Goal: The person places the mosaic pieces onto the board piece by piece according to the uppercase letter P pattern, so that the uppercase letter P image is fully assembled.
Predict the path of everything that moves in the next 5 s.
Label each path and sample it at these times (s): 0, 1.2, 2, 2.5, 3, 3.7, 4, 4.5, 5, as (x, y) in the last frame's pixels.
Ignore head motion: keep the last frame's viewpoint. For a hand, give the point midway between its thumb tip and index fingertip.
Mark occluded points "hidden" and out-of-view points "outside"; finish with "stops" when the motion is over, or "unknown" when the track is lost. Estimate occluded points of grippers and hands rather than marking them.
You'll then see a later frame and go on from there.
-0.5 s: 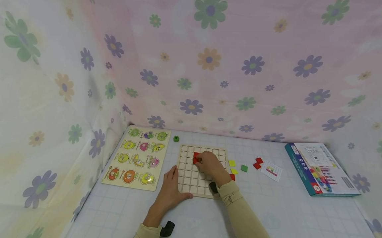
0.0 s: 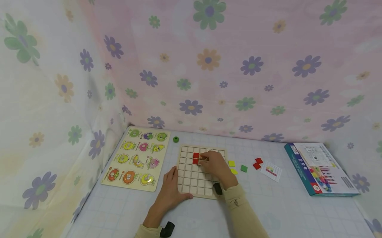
red square mosaic tile: (232, 177) (232, 177) (232, 177) (232, 176) (233, 176) (222, 171) (216, 168) (206, 166) (197, 166)
right hand: (203, 161) (239, 181) (236, 180) (237, 179) (238, 178) (227, 174) (221, 171) (210, 169) (201, 170)

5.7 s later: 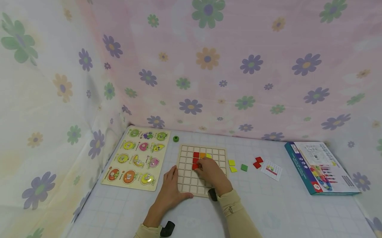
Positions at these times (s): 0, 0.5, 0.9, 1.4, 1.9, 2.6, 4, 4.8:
right hand: (199, 169) (199, 169) (199, 169) (199, 168) (203, 165) (241, 166) (263, 168) (259, 167)

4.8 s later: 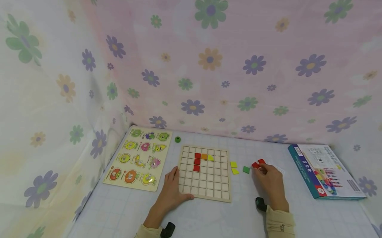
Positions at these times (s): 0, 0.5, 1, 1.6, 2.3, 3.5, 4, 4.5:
red square mosaic tile: (255, 165) (244, 166) (231, 167) (212, 170) (198, 173) stops
right hand: (261, 169) (249, 170) (236, 169) (216, 173) (203, 176) (199, 176) (199, 177) (207, 173)

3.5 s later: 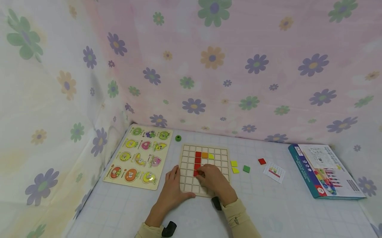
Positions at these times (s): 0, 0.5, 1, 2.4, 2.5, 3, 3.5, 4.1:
right hand: (200, 175) (200, 176) (207, 172) (269, 163) stops

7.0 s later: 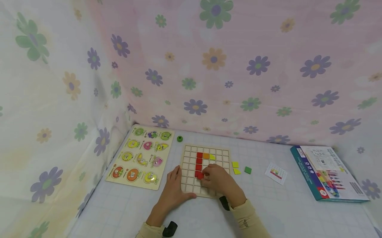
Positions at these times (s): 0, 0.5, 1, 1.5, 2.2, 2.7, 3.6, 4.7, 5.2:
right hand: (205, 179) (203, 184) (202, 184) (201, 185) (200, 183) (225, 172) (255, 174) stops

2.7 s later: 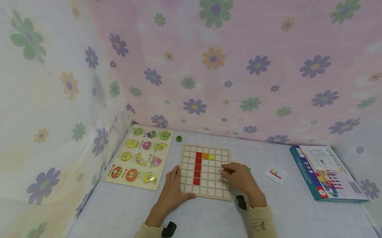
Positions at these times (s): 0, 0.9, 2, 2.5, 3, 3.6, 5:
green square mosaic tile: (249, 169) (249, 169) (245, 170) (246, 170) (243, 169) (232, 167) (208, 167)
right hand: (225, 172) (254, 174) (251, 173) (252, 173) (251, 171) (238, 170) (213, 170)

